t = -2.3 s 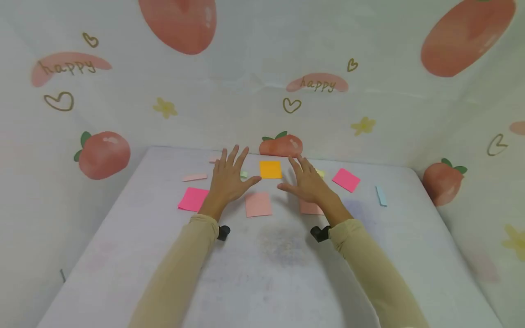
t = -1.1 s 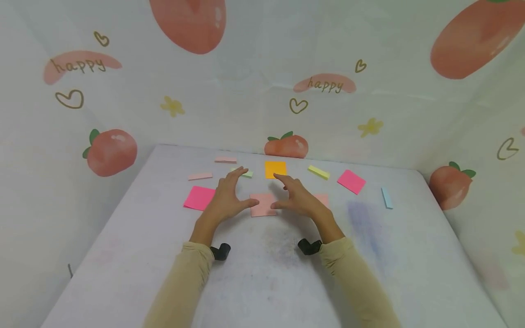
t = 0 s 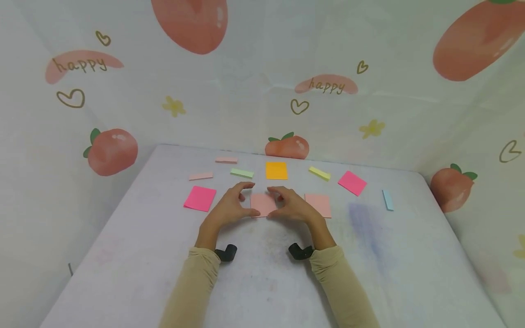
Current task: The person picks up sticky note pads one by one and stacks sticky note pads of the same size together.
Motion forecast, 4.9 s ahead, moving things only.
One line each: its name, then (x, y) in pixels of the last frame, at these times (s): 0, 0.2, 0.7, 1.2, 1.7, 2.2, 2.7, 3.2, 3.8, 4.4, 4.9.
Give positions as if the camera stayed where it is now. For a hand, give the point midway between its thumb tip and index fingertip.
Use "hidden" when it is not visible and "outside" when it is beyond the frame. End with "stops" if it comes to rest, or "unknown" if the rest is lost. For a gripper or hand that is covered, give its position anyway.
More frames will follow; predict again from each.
light pink square sticky note pad: (264, 205) (264, 205) (264, 205) (262, 205) (261, 204) (263, 203) (270, 198) (270, 193) (277, 193) (277, 198) (276, 199)
left hand: (255, 199) (255, 201) (254, 205) (255, 205) (255, 201) (253, 193) (259, 198) (256, 189) (268, 194) (268, 200) (267, 201)
right hand: (266, 203) (266, 204) (265, 206) (264, 206) (264, 204) (263, 204) (274, 193) (274, 192) (279, 196) (278, 202) (278, 202)

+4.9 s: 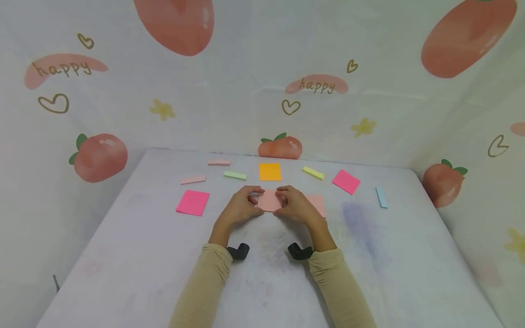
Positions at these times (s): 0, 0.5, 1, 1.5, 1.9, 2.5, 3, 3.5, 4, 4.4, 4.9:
right hand: (272, 204) (271, 198) (279, 191) (294, 189) (305, 195) (310, 206) (311, 208) (311, 210) (310, 204) (309, 198) (306, 199)

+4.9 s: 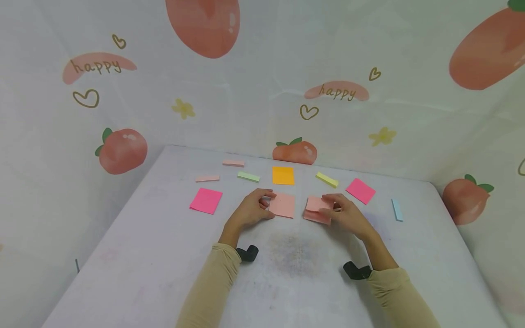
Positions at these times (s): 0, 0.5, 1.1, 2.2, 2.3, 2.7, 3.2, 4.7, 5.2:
light pink square sticky note pad: (318, 210) (317, 211) (314, 205) (293, 201) (292, 201) (284, 202) stops
right hand: (320, 205) (317, 213) (315, 208) (293, 202) (291, 202) (284, 203) (281, 204) (284, 186) (281, 174)

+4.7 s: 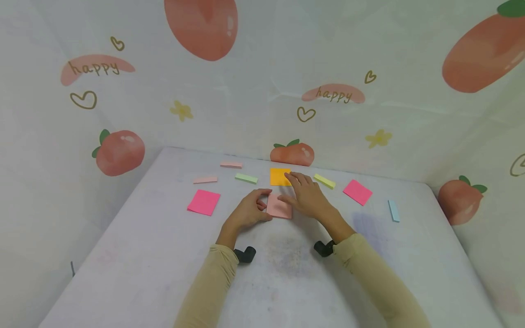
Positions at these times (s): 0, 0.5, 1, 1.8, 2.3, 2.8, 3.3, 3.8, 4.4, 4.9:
right hand: (281, 187) (279, 176) (276, 174) (276, 178) (279, 181) (284, 183) (284, 176) (284, 173) (285, 177) (285, 182)

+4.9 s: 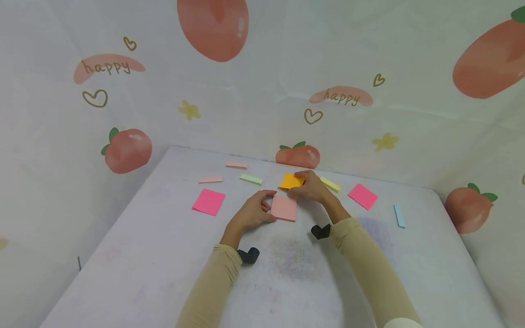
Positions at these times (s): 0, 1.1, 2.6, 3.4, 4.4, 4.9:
orange square sticky note pad: (291, 183) (292, 189) (284, 205) stops
right hand: (290, 183) (291, 191) (283, 207) (282, 210) (293, 186) unknown

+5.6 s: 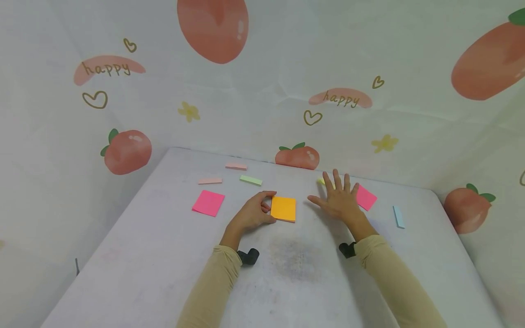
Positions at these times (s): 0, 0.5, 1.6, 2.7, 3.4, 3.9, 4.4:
hot pink square sticky note pad: (363, 197) (363, 197) (363, 197) (360, 196) (355, 194) (353, 192) (345, 189)
right hand: (316, 185) (330, 186) (351, 191) (353, 194) (353, 194) (350, 190) (340, 188)

